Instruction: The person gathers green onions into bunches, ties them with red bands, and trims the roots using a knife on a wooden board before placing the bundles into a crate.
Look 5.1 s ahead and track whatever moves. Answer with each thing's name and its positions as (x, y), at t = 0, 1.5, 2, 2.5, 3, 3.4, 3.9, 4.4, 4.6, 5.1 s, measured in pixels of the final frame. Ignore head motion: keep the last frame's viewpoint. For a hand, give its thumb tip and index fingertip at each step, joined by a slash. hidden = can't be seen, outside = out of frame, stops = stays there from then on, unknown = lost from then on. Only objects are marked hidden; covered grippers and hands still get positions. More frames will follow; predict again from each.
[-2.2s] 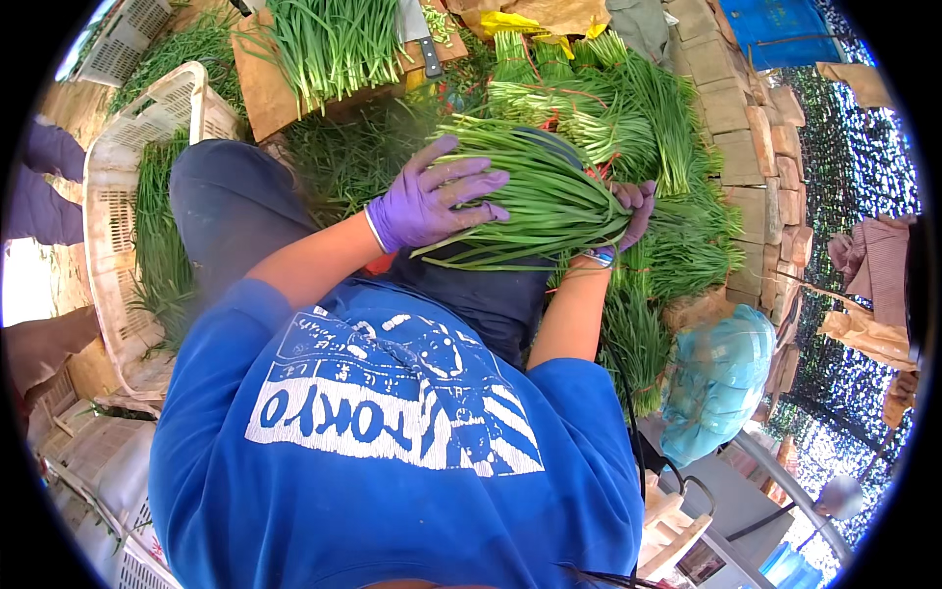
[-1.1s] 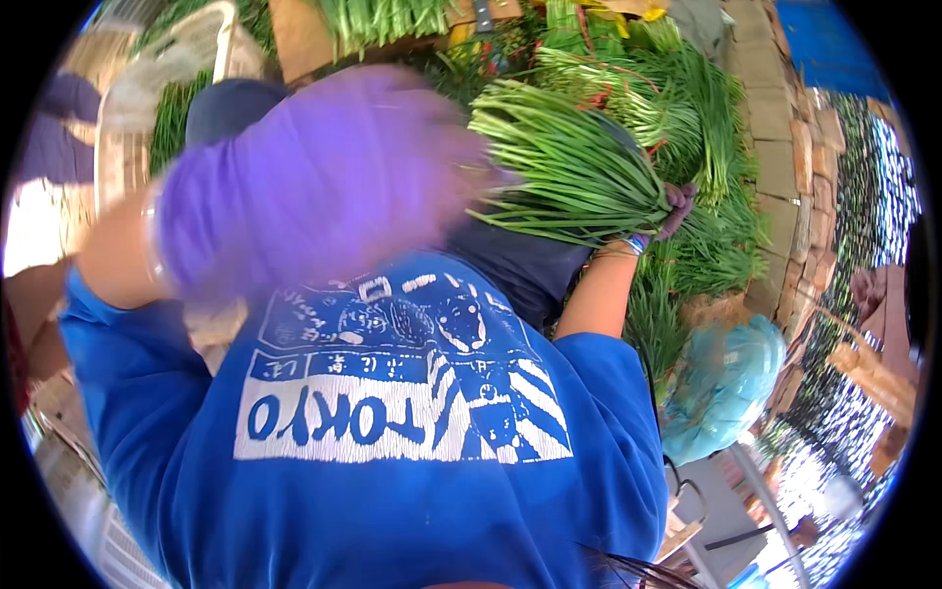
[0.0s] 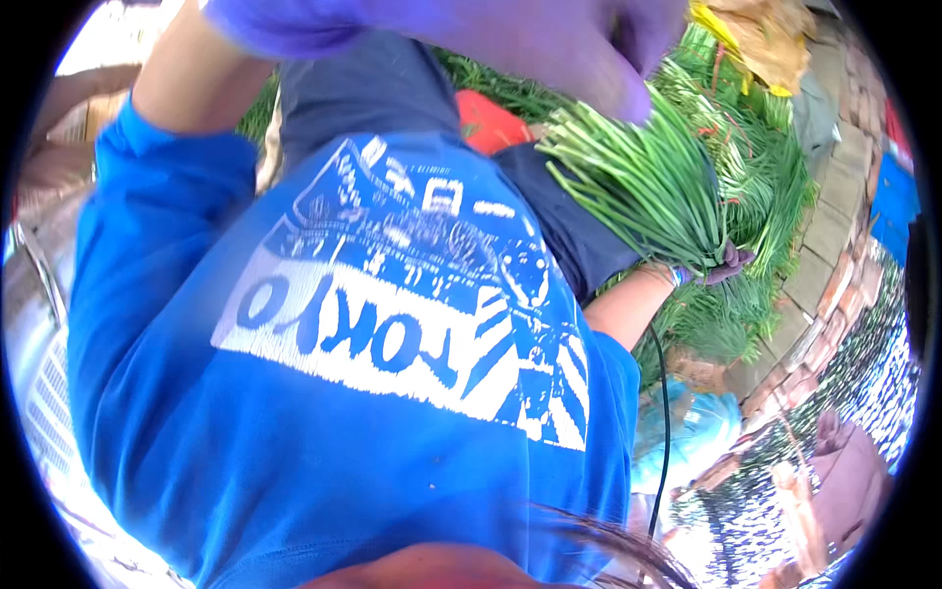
loose bunch of green onions: hidden (640, 178) (642, 221) (639, 222) (639, 231) (638, 235) (637, 226) (640, 235) (645, 238) (633, 232)
left hand: (449, 119)/(514, 71) (582, 87)/outside (554, 1)/(590, 25) (649, 152)/(646, 159) (593, 132)/(590, 125) (561, 144)/(551, 148) (667, 169)/(663, 161) (682, 178)/(674, 181) (616, 152)/(606, 138) (610, 126)/(617, 126)

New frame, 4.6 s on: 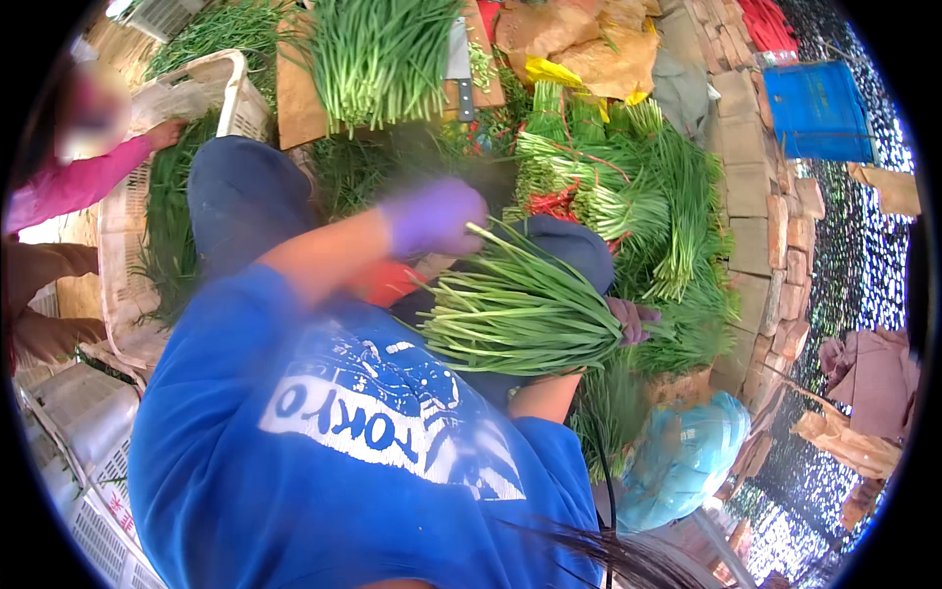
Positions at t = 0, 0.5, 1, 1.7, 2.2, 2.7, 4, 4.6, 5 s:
loose bunch of green onions: (527, 306) (525, 302) (521, 305) (525, 309) (524, 308) (525, 303) (624, 226) (626, 55) outside
left hand: (474, 247)/(463, 238) (458, 228)/(468, 222) (345, 177)/(347, 168) (429, 218)/(438, 215) (470, 244)/(493, 244) (481, 267)/(506, 256) (466, 230)/(478, 232) (433, 204)/(444, 164) (515, 50)/(500, 35)
right hand: (554, 248)/(548, 222) (643, 331)/(652, 309) (642, 338)/(655, 317) (648, 338)/(658, 321) (648, 340)/(659, 324) (646, 338)/(657, 323) (775, 223)/(768, 189) unknown

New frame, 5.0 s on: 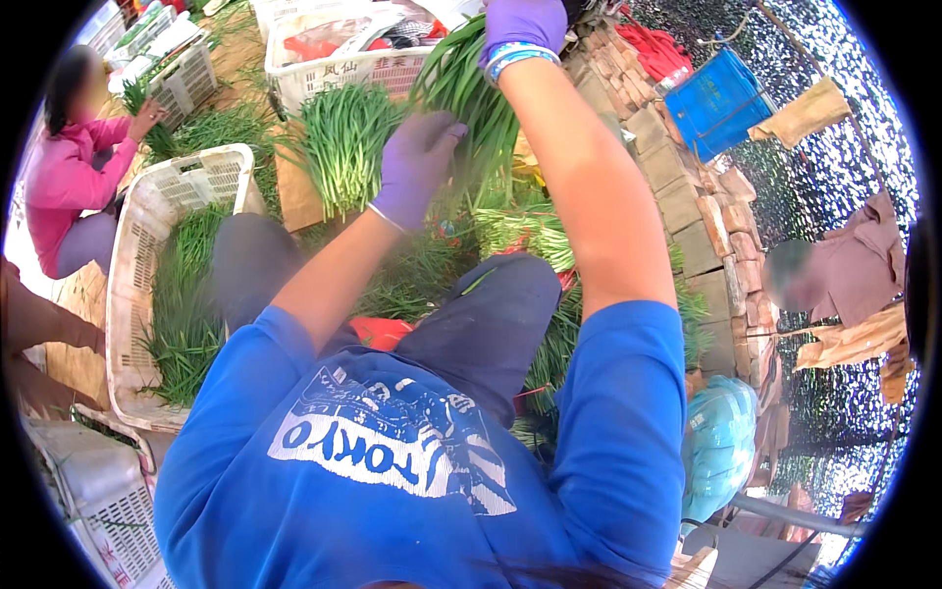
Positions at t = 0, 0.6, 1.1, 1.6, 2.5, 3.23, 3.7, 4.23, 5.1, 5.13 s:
loose bunch of green onions: (474, 91) (536, 85) (173, 175) (189, 311) hidden hidden hidden hidden hidden hidden
large bunch of trimmed green onions: (346, 143) (346, 143) (346, 143) (346, 143) (355, 156) (347, 162) (345, 165) (348, 161) (356, 134) (358, 126)
left hand: (461, 129)/(450, 121) (410, 221)/(356, 146) (156, 146)/(163, 134) (195, 335)/(163, 321) (372, 201)/(317, 197) (324, 170)/(318, 154) (372, 238)/(363, 236) (334, 190)/(294, 203) (352, 185)/(314, 180) (353, 178)/(317, 177)
right hand: outside outside (146, 34)/outside (438, 173)/(437, 181) (361, 188)/(369, 196) (352, 197)/(385, 208) (352, 192)/(393, 203) (352, 194)/(388, 203) (364, 139)/(388, 165) (373, 137)/(397, 154)

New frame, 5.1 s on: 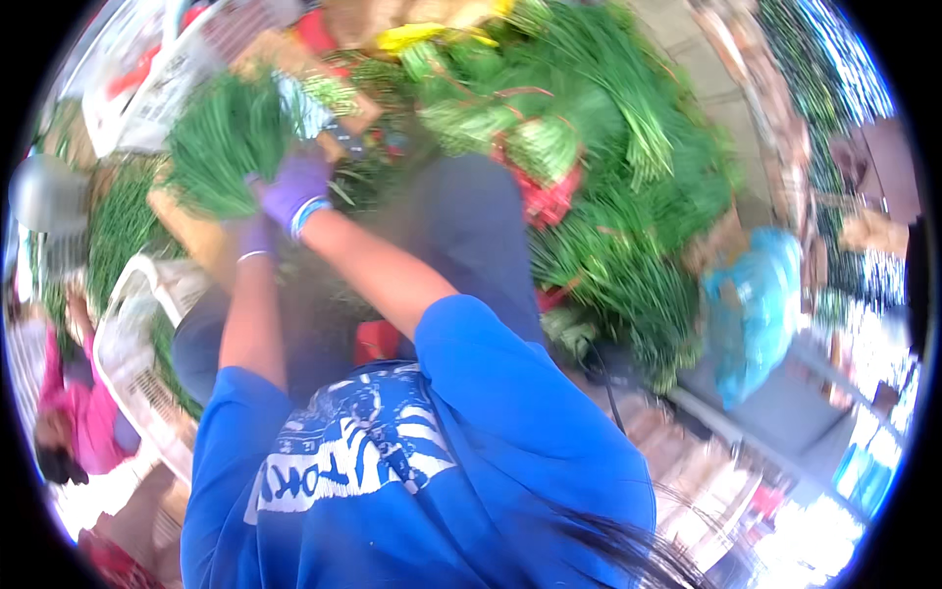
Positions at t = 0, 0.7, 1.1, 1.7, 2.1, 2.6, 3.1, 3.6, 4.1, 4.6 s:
large bunch of trimmed green onions: (233, 144) (231, 157) (230, 158) (239, 159) (246, 155) (254, 189) stops
thin red tying band: hidden hidden hidden (542, 211) (525, 251) (480, 364) (374, 396) (351, 382) (358, 348) (326, 294)
left hand: (271, 186)/(239, 201) (217, 196)/(210, 209) (220, 199)/(207, 215) (229, 208)/(218, 224) (239, 211)/(220, 224) (263, 227)/(240, 208) (390, 368)/(400, 368) (348, 359)/(347, 350) (338, 338)/(337, 325) (275, 314)/(280, 318)
right hand: (244, 185)/(289, 161) (539, 211)/(532, 218) (549, 244)/(541, 246) (537, 209)/(531, 209) (516, 263)/(506, 267) (494, 337)/(480, 322) (380, 369)/(357, 347) (355, 364)/(350, 357) (353, 336)/(350, 337) (378, 286)/(386, 287)

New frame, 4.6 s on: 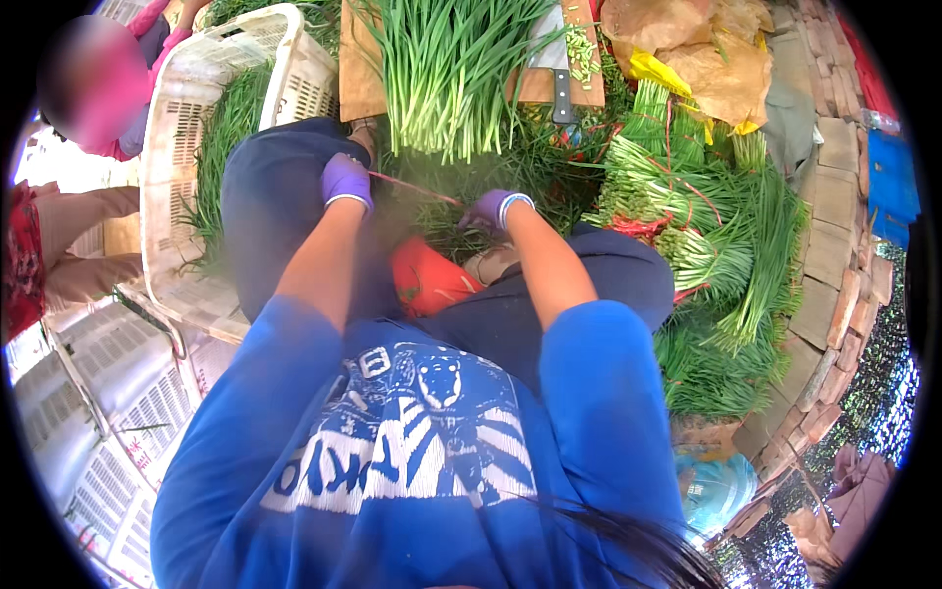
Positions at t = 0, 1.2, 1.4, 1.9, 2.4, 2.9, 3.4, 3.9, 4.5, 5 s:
large bunch of trimmed green onions: (449, 66) (449, 66) (449, 66) (447, 38) (442, 37) (447, 38) (446, 38) (450, 49) (450, 49) (435, 30)
thin red tying band: (415, 188) (519, 89) (478, 81) (364, 72) (364, 72) (364, 72) (364, 72) hidden hidden (422, 92)
left hand: (356, 165)/(356, 172) (355, 75)/(344, 77) (403, 34)/(386, 15) (501, 122)/(504, 116) (502, 120)/(508, 117) (506, 119)/(510, 116) (515, 114)/(530, 95) (353, 72)/(348, 70) (368, 72)/(371, 84) (408, 80)/(409, 81)
right hand: (460, 221)/(464, 227) (530, 96)/(535, 100) (527, 118)/(512, 123) (540, 161)/(534, 155) (468, 151)/(471, 157) (478, 125)/(488, 130) (474, 280)/(476, 278) (542, 88)/(544, 91) (539, 79)/(528, 76) (436, 82)/(434, 78)

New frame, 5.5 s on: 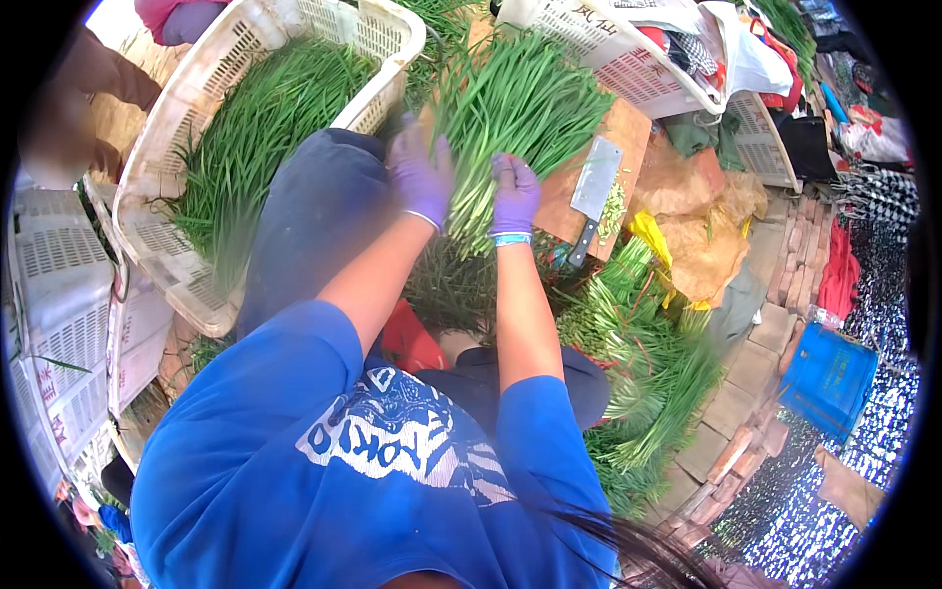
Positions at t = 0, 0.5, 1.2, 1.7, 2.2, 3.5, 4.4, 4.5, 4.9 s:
large bunch of trimmed green onions: (508, 130) (513, 135) (521, 134) (527, 130) (527, 122) (528, 126) (526, 121) stops
left hand: (448, 141)/(427, 123) (448, 161)/(432, 153) (468, 147)/(470, 140) (466, 153)/(465, 153) (470, 154)/(463, 142) (470, 161)/(459, 141) (470, 162)/(468, 141) (470, 161)/(470, 143) (472, 152)/(480, 147)
right hand: (502, 161)/(497, 160) (540, 185)/(534, 180) (531, 183)/(526, 178) (512, 180)/(505, 179) (479, 161)/(482, 171) (478, 162)/(485, 169) (474, 155)/(487, 163) (475, 155)/(488, 164) (476, 146)/(483, 154)

